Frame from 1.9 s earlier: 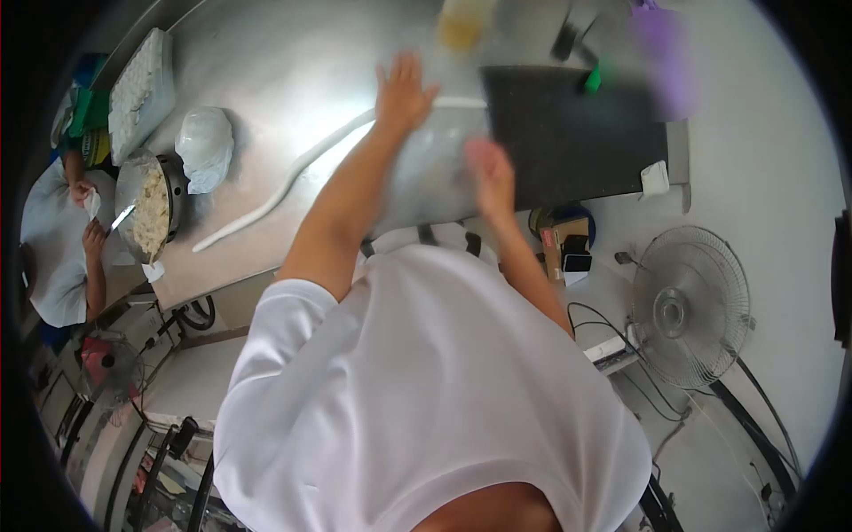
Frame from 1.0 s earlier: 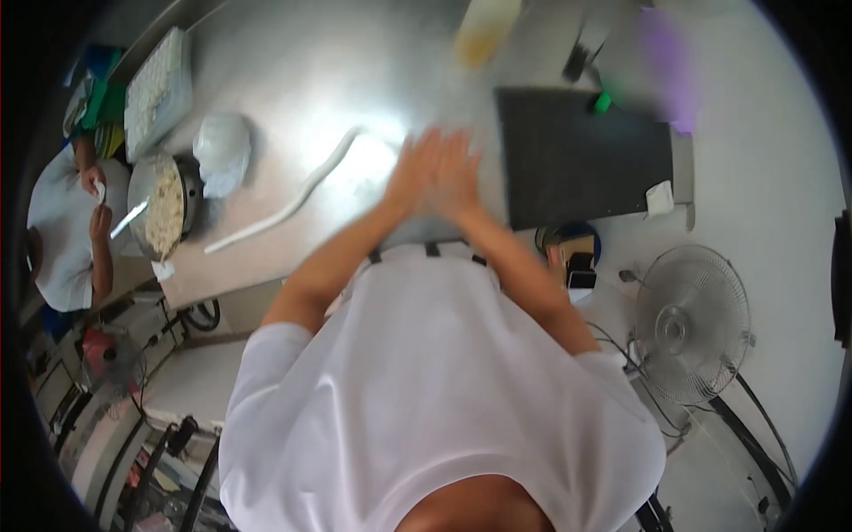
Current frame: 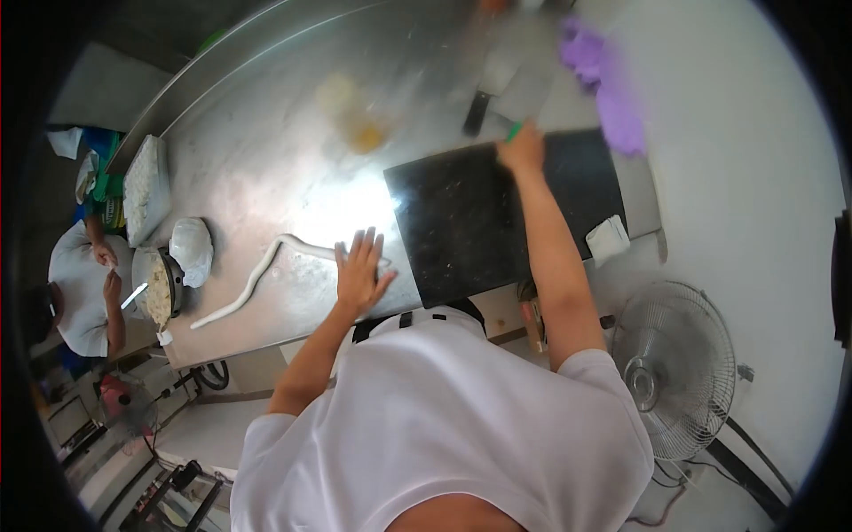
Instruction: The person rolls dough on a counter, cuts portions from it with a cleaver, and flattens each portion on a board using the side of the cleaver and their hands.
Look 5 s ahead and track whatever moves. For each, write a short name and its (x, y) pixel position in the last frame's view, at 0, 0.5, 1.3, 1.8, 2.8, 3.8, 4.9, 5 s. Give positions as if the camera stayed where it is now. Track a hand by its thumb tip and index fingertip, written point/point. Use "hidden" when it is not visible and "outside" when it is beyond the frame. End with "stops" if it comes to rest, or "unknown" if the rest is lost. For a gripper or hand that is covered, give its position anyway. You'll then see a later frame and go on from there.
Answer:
long white dough rope: (277, 245) (275, 247) (267, 264) (261, 280) (271, 255) (325, 217) stops
green-handled cleaver: (527, 96) (555, 110) (363, 208) (374, 214) (389, 210) (357, 241) (283, 296) (284, 296)
left hand: (396, 269)/(377, 232) (389, 250)/(376, 219) (251, 315)/(244, 307) (273, 248)/(264, 243) (258, 255)/(253, 256) (320, 267)/(309, 258) (286, 298)/(281, 290) (286, 297)/(280, 288)
right hand: (500, 135)/(527, 121) (564, 173)/(528, 138) (398, 251)/(403, 233) (402, 263)/(409, 250) (414, 261)/(422, 245) (394, 281)/(404, 272) (328, 309)/(332, 300) (329, 309)/(332, 300)

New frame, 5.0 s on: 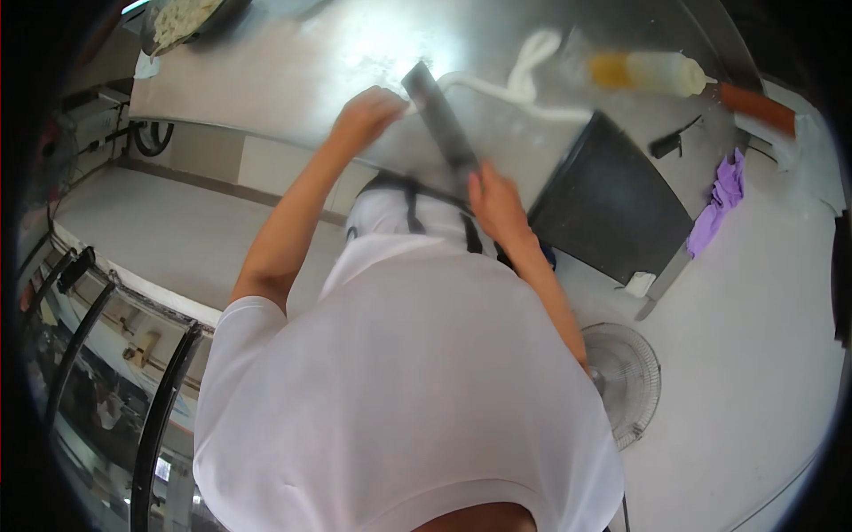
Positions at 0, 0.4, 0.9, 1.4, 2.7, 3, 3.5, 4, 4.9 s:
long white dough rope: (519, 82) (533, 103) stops
green-handled cleaver: (439, 121) (464, 101) (570, 302) (605, 311) (547, 326) (560, 234) (594, 241) (602, 244) (603, 248)
small white dough portion: hidden (377, 99) (586, 241) (585, 243) hidden hidden (580, 232) (586, 234) (581, 241)
left hand: (399, 110)/(405, 98) (406, 93)/(399, 85) (585, 236)/(592, 237) (607, 258)/(635, 246) (589, 275)/(618, 250) (605, 265)/(634, 244) (599, 257)/(635, 256) (596, 263)/(630, 271) (593, 269)/(633, 269)
right hand: (470, 174)/(477, 167) (477, 160)/(485, 154) (542, 308)/(538, 307) (588, 324)/(577, 318) (520, 315)/(505, 320) (552, 258)/(545, 267) (572, 245)/(577, 256) (578, 246)/(581, 258) (569, 268)/(588, 268)

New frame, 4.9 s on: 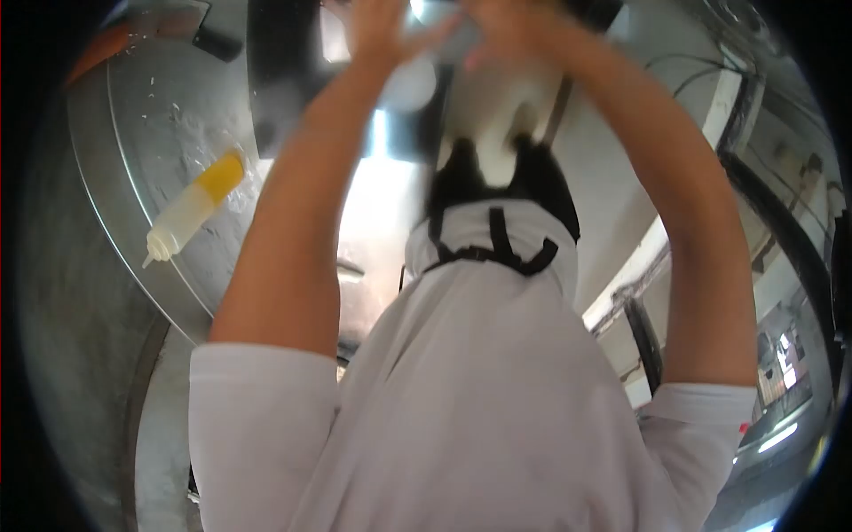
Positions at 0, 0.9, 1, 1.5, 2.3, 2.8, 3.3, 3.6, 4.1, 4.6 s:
long white dough rope: (346, 269) (346, 269) (346, 269) (346, 269) (346, 269) (346, 269) (346, 269) (346, 269) (261, 247) (294, 250)
green-handled cleaver: (406, 29) (414, 30) (411, 47) (404, 51) (441, 102) (465, 122) (452, 28) outside outside (349, 129)
small white dough portion: (409, 84) (403, 78) (403, 82) (403, 83) (406, 88) (340, 24) outside hidden outside outside
left hand: (459, 19)/outside (454, 4)/outside (459, 25)/outside (448, 45)/outside (396, 62)/(412, 54) (326, 17)/(325, 15) outside unknown
right hand: (470, 73)/(466, 20) (466, 47)/outside (472, 75)/(462, 24) (462, 85)/(465, 38) (455, 139)/(466, 116) (513, 176)/(516, 151) (523, 51)/(518, 36) (529, 9)/outside (500, 26)/(497, 12) (402, 137)/(405, 119)

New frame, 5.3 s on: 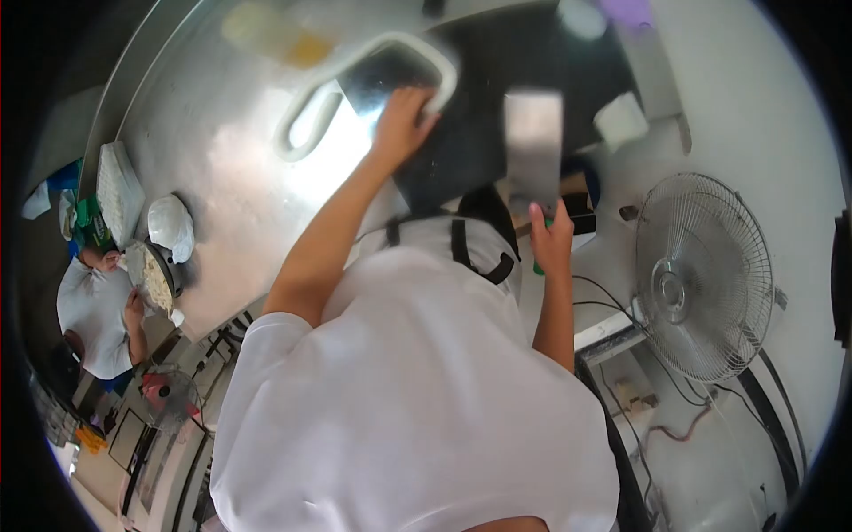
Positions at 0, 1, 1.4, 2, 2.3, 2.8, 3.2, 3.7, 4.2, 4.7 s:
long white dough rope: (326, 80) (351, 61) stops
green-handled cleaver: (534, 153) (528, 148) (569, 229) (624, 128) (618, 138) (558, 203) (464, 175) (466, 162) (470, 163) (480, 165)
left hand: (434, 110)/(434, 89) (461, 144)/(459, 133) (473, 153)/(508, 126) (521, 183)/(523, 135) (520, 182)/(524, 140) (467, 97)/(481, 84) (505, 162)/(519, 120) (488, 189)/(532, 154) (484, 198)/(534, 171) (500, 203)/(547, 164)
right hand: (532, 201)/(539, 197) (518, 190)/(525, 187) (540, 250)/(540, 254) (617, 147)/(608, 161) (613, 151)/(600, 164) (535, 226)/(525, 243) (464, 209)/(492, 203) (453, 210)/(487, 198) (448, 205)/(490, 198) (467, 212)/(504, 195)

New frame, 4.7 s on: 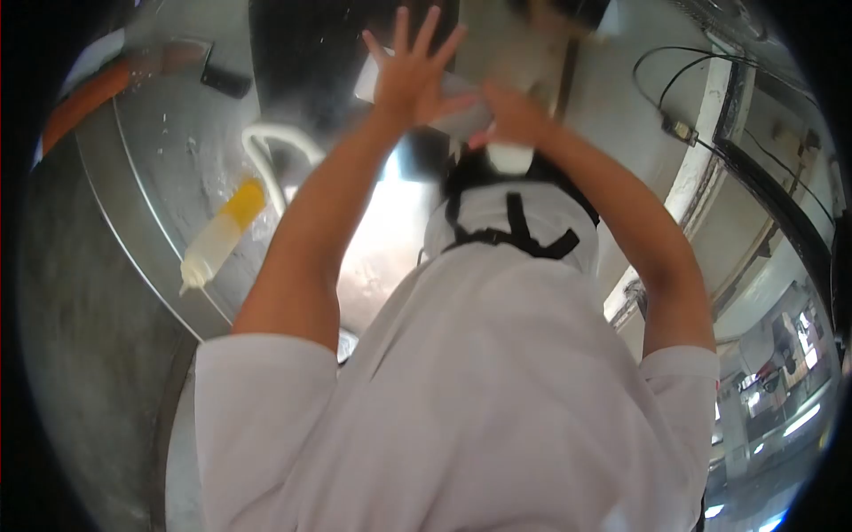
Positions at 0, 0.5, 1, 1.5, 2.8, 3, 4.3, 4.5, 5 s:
long white dough rope: (262, 162) (262, 162) (262, 162) (262, 162) (262, 162) (262, 162) (262, 162) (262, 162) (264, 182)
green-handled cleaver: (423, 96) (409, 71) (407, 56) hidden hidden (432, 40) (409, 52) (412, 26) (369, 32)
small white dough portion: hidden (421, 109) (414, 97) hidden (400, 82) (406, 86) outside outside outside
left hand: (476, 99)/(458, 24) (474, 63)/outside (463, 34)/outside unknown
right hand: (473, 132)/(478, 83) (482, 103)/(474, 60) (480, 70)/(458, 20) unknown

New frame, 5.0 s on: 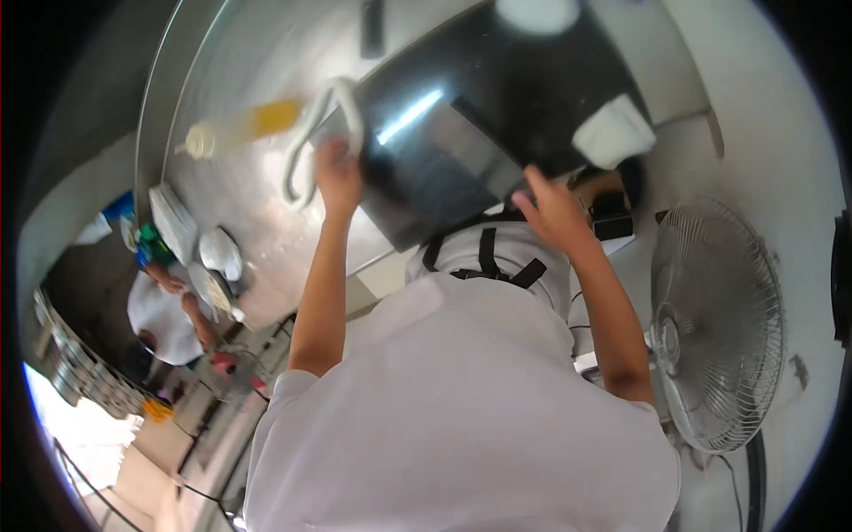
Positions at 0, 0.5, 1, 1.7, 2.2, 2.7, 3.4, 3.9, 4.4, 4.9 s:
long white dough rope: (306, 126) (299, 146) (306, 131) stops
green-handled cleaver: (477, 149) (384, 149) (541, 214) (625, 154) (634, 155) (532, 244) (474, 163) (485, 164) (484, 172) (480, 183)
small white dough portion: hidden (352, 156) (435, 201) hidden hidden hidden (442, 189) (443, 188) (445, 189) (445, 196)
left hand: (348, 150)/(346, 131) (350, 159)/(343, 149) (430, 192)/(430, 179) (490, 214)/(497, 158) (494, 217)/(495, 170) (487, 183)/(477, 132) (503, 186)/(538, 129) (508, 197)/(554, 147) (504, 206)/(557, 157) (506, 202)/(544, 149)
right hand: (517, 194)/(523, 170) (424, 190)/(429, 173) (513, 250)/(527, 245) (619, 180)/(608, 188) (617, 170)/(602, 184) (499, 266)/(505, 273) (463, 210)/(502, 199) (468, 210)/(510, 200) (460, 218)/(496, 193) (480, 229)/(508, 203)

